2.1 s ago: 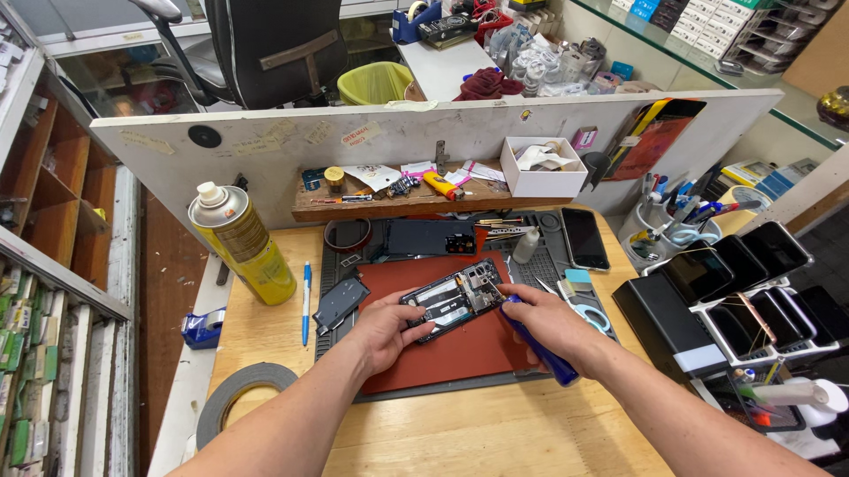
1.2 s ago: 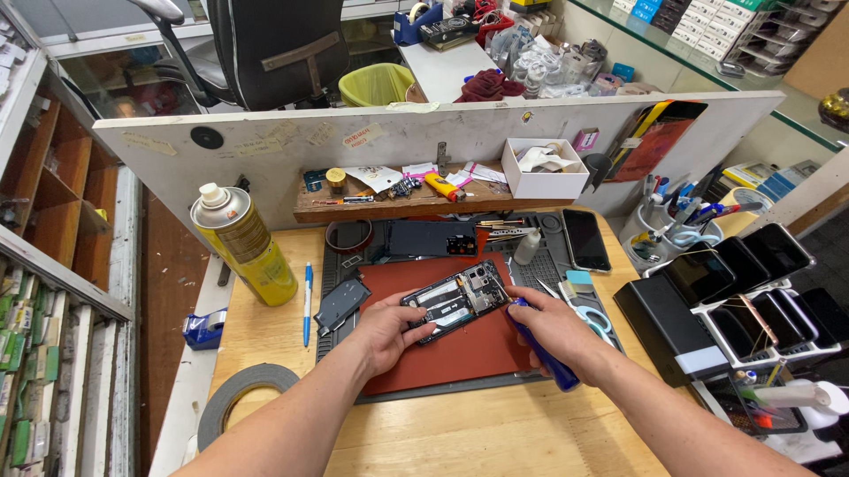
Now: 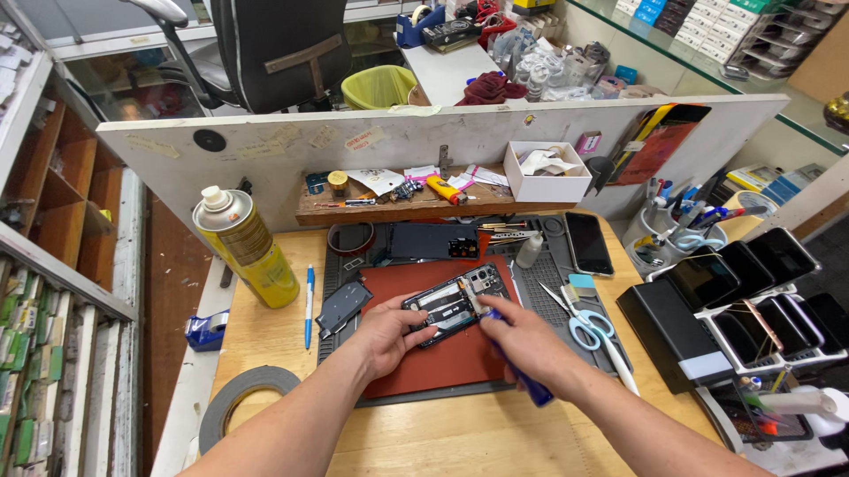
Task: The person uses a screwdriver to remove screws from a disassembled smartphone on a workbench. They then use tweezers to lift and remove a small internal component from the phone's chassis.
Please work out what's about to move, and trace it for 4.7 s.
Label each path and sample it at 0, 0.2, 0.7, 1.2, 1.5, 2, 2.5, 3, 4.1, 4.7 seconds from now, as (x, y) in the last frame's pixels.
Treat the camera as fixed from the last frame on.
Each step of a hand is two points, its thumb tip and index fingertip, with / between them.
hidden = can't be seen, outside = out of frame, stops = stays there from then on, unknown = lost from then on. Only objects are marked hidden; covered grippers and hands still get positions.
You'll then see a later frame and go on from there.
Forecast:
blue electric screwdriver: (519, 362) (495, 375) (486, 377) (488, 378) (488, 378) (491, 378) (487, 380) (487, 379) (468, 378) (474, 375)
right hand: (486, 324)/(479, 302) (459, 343)/(446, 323) (451, 346)/(440, 323) (453, 345)/(442, 323) (453, 346)/(445, 322) (460, 344)/(451, 319) (452, 352)/(438, 327) (450, 354)/(438, 327) (433, 345)/(429, 318) (440, 335)/(436, 309)

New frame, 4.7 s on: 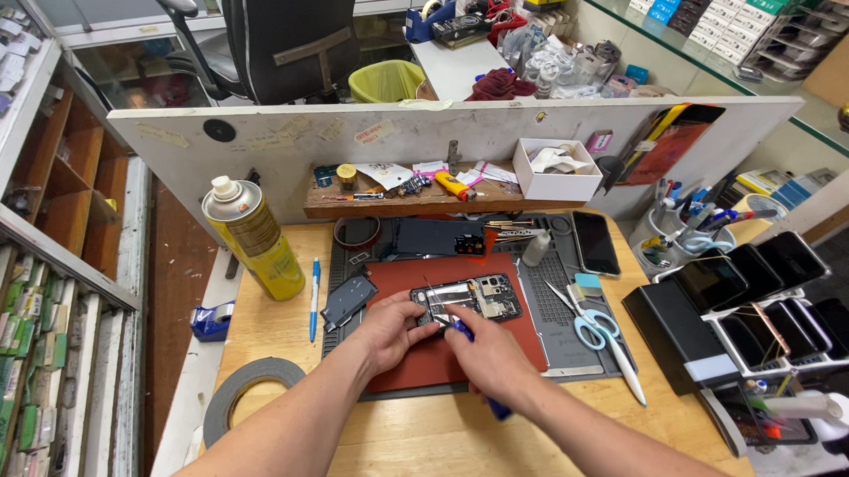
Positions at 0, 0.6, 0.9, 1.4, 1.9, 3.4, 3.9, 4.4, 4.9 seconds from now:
blue electric screwdriver: (482, 371) (488, 380) (489, 381) (481, 376) (480, 381) (490, 382) (497, 381) (515, 376) (517, 375)
right hand: (448, 331)/(445, 305) (451, 347)/(441, 323) (452, 345)/(444, 320) (449, 347)/(442, 323) (449, 348)/(444, 323) (457, 347)/(449, 318) (463, 341)/(454, 318) (479, 337)/(469, 314) (483, 335)/(473, 312)

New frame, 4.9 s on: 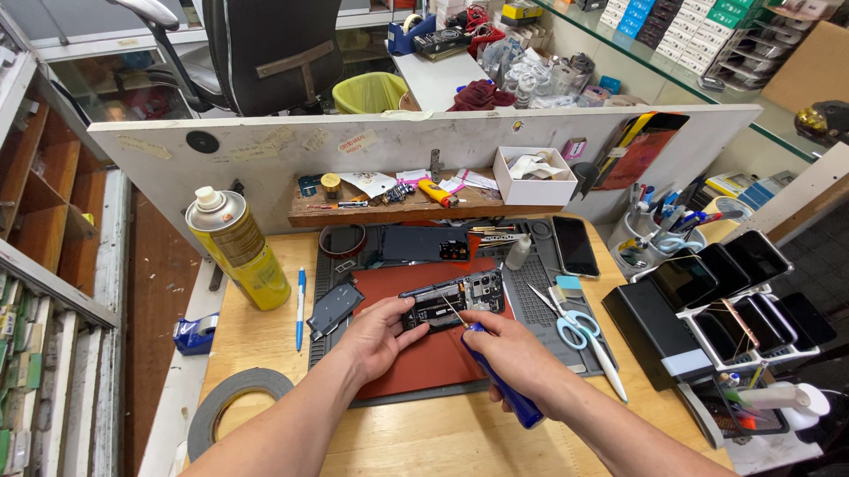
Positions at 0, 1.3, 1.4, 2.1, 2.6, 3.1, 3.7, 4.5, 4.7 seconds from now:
disassembled smartphone chassis: (451, 301) (453, 302) (452, 302) (452, 301) (454, 302) (454, 302) (455, 302) (448, 337) (448, 337)
blue electric screwdriver: (503, 375) (503, 373) (504, 373) (510, 368) (522, 367) (523, 369) (538, 363) (547, 377) (523, 379)
left hand: (409, 299)/(412, 297) (411, 299)/(413, 298) (410, 298)/(413, 298) (409, 298)/(412, 298) (409, 298)/(412, 298) (410, 299)/(414, 298) (411, 300)/(413, 299) (414, 313)/(406, 320) (431, 286)/(447, 300)
right hand: (469, 337)/(460, 315) (470, 336)/(465, 311) (471, 335)/(467, 312) (477, 331)/(473, 309) (485, 329)/(483, 306) (489, 332)/(486, 306) (505, 324)/(502, 303) (512, 340)/(501, 320) (489, 341)/(474, 320)

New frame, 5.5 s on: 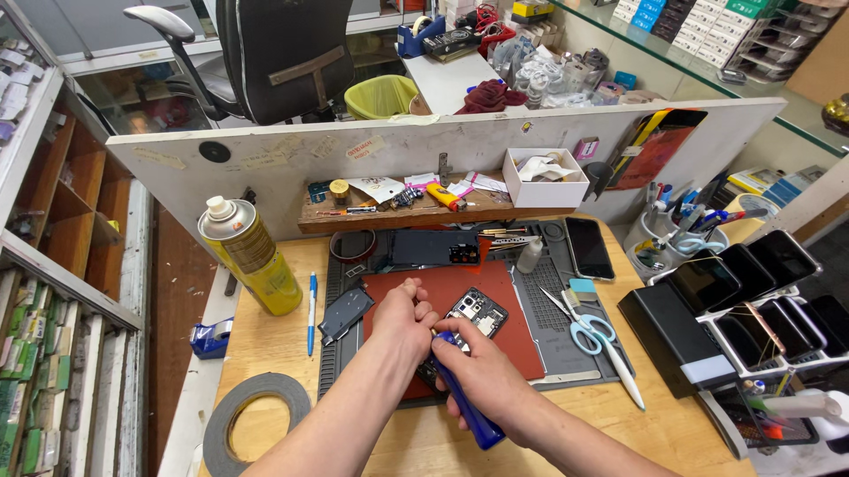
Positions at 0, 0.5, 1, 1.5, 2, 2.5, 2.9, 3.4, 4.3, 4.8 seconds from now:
blue electric screwdriver: (467, 388) (461, 384) (451, 381) (469, 379) (488, 407) (560, 384) (552, 376) (497, 366) (554, 383) (556, 383)
left hand: (409, 281)/(416, 282) (408, 288)/(416, 285) (399, 272)/(410, 275) (426, 278)/(433, 279) (406, 273)/(412, 275) (385, 306)/(386, 316) (363, 326)/(367, 325) (289, 314)/(287, 314) (465, 337)/(435, 303) (487, 351)/(451, 312)
right hand: (437, 343)/(432, 334) (435, 335)/(426, 337) (420, 336)/(417, 344) (451, 327)/(443, 353) (455, 366)/(448, 363) (533, 342)/(521, 346) (525, 336)/(515, 344) (470, 327)/(464, 337) (519, 349)/(517, 326) (524, 352)/(517, 327)

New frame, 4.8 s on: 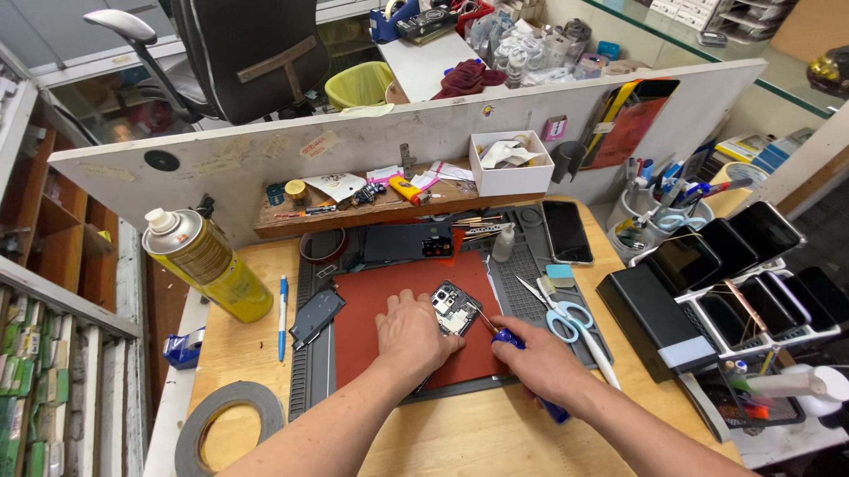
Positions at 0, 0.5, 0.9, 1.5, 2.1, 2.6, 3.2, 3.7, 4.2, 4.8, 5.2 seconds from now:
blue electric screwdriver: (531, 375) (531, 364) (539, 375) (549, 381) (520, 359) (520, 358) (525, 367) (530, 368) (520, 365) (524, 369) (524, 371)
right hand: (496, 347)/(493, 319) (495, 340)/(485, 315) (502, 349)/(497, 324) (512, 354)/(507, 328) (483, 335)/(477, 313) (483, 333)/(479, 310) (490, 339)/(485, 315) (493, 343)/(485, 316) (486, 337)/(480, 313) (489, 340)/(485, 317) (491, 341)/(488, 318)

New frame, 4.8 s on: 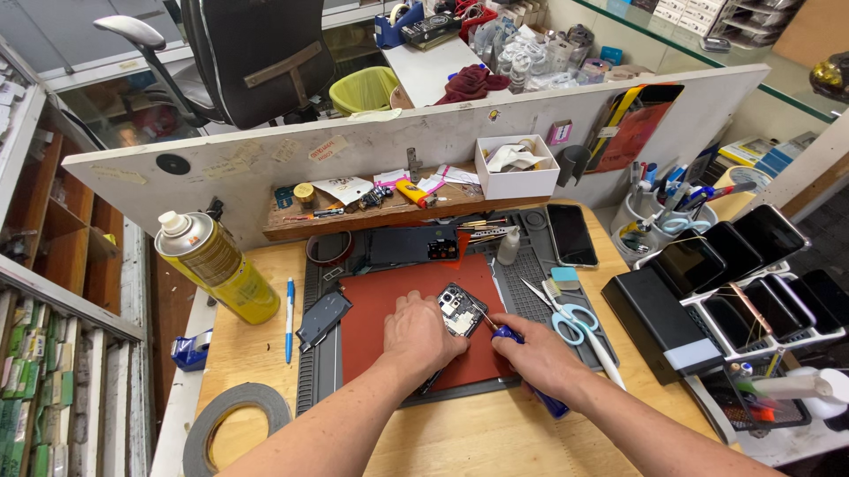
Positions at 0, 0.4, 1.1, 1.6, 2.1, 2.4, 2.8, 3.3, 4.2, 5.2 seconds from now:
blue electric screwdriver: (531, 371) (531, 374) (547, 346) (559, 353) (551, 345) (550, 342) (553, 343) (552, 345) (539, 353) (543, 370)
right hand: (496, 342)/(492, 319) (498, 343)/(495, 320) (505, 323)/(492, 308) (518, 330)/(503, 314) (511, 326)/(499, 306) (511, 329)/(500, 302) (514, 330)/(502, 303) (508, 330)/(497, 301) (499, 333)/(487, 308) (506, 341)/(500, 321)

